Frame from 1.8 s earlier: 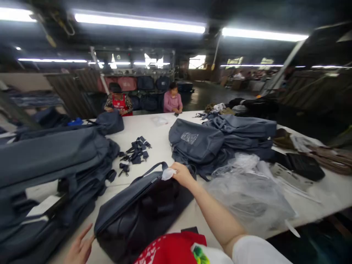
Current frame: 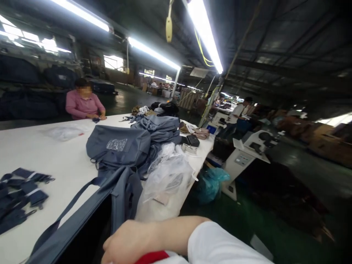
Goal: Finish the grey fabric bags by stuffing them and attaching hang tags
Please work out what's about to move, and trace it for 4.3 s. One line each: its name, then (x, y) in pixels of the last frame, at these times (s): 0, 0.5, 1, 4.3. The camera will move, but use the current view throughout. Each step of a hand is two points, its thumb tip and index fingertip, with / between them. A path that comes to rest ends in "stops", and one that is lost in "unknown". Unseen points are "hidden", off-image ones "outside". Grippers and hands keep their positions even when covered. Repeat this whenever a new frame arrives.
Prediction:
grey fabric duffel bag: (91, 220) (74, 251) outside hidden

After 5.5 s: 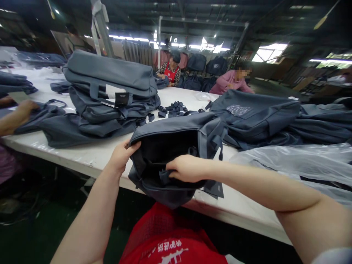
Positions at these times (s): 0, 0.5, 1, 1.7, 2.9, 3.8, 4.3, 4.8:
grey fabric duffel bag: (175, 155) (178, 162) (186, 161) (183, 155) (184, 158) (184, 154) (184, 151) (181, 161)
folded grey shoulder strap: (166, 176) (163, 171) (147, 192) (147, 184) (129, 192) hidden hidden (163, 187)
left hand: (141, 142)/(140, 139) (124, 187)/(132, 190) (141, 205)/(144, 192) (143, 184)/(141, 197) (114, 189)/(120, 188) unknown
right hand: (171, 176)/(169, 176) (166, 167)/(167, 176) (155, 196)/(151, 193) (151, 186)/(149, 183) (136, 190)/(139, 191) unknown

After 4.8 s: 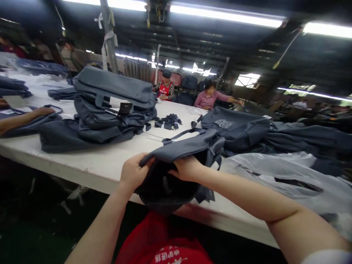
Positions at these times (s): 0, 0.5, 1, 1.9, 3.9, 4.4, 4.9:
grey fabric duffel bag: (176, 169) (168, 164) (170, 162) (170, 165) (189, 153) stops
left hand: (151, 158)/(152, 156) (138, 141)/(135, 142) (196, 135)/(190, 131) (194, 137)/(194, 136) unknown
right hand: (169, 175)/(166, 163) (200, 154)/(190, 144) (199, 142)/(195, 124) (203, 143)/(203, 139) unknown

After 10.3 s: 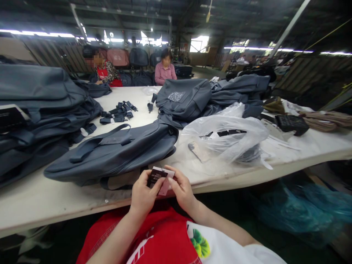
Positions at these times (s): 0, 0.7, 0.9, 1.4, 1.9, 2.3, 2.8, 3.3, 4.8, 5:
grey fabric duffel bag: (115, 153) (115, 153) (115, 153) (115, 153) (115, 153) (115, 153) (115, 153) (115, 153) (107, 140) (126, 141)
black and white hang tags with string: (161, 180) (160, 190) (160, 187) (156, 201) (161, 214) (151, 220) (159, 226) (161, 226) (69, 254) (58, 246)
left hand: (161, 177)/(156, 175) (163, 187)/(157, 184) (157, 182)/(158, 183) (157, 182)/(156, 190) (152, 185)/(155, 177) (151, 193)/(155, 185) (156, 201)/(160, 195) (162, 200)/(157, 192) (55, 228)/(71, 229) (41, 224)/(57, 222)
right hand: (169, 179)/(166, 167) (175, 159)/(175, 163) (169, 170)/(168, 174) (161, 186)/(159, 187) (158, 186)/(155, 187) (167, 166)/(167, 170) (165, 168)/(165, 173) (164, 166)/(164, 170) (112, 121)/(120, 119) (123, 108)/(130, 105)

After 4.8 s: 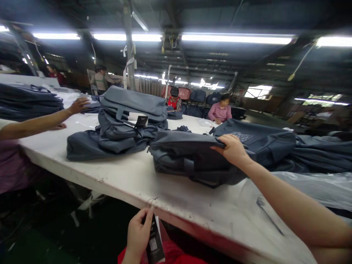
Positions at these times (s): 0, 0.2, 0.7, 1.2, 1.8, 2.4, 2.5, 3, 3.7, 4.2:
grey fabric duffel bag: (197, 157) (212, 165) (222, 181) (228, 184) (239, 189) (231, 170) (231, 170) (232, 186) (232, 188) (235, 187)
black and white hang tags with string: (155, 241) (152, 227) (195, 199) (192, 193) (206, 190) (204, 186) (204, 187) (201, 181) (213, 179) (221, 184)
left hand: (153, 208)/(154, 217) (150, 199)/(149, 204) (195, 173)/(193, 170) (201, 163)/(199, 157) (214, 164)/(217, 167) (217, 164)/(213, 171) (219, 162)/(212, 168) (209, 156)/(205, 163) (209, 159)/(207, 160) (211, 163)/(213, 162)
right hand: (212, 145)/(217, 145) (226, 139)/(229, 138) (248, 165)/(247, 156) (229, 198)/(216, 192) (218, 164)/(211, 156) (218, 165)/(214, 168) (223, 161)/(217, 165) (237, 176)/(219, 163) (230, 187)/(220, 170) (226, 176)/(218, 172)

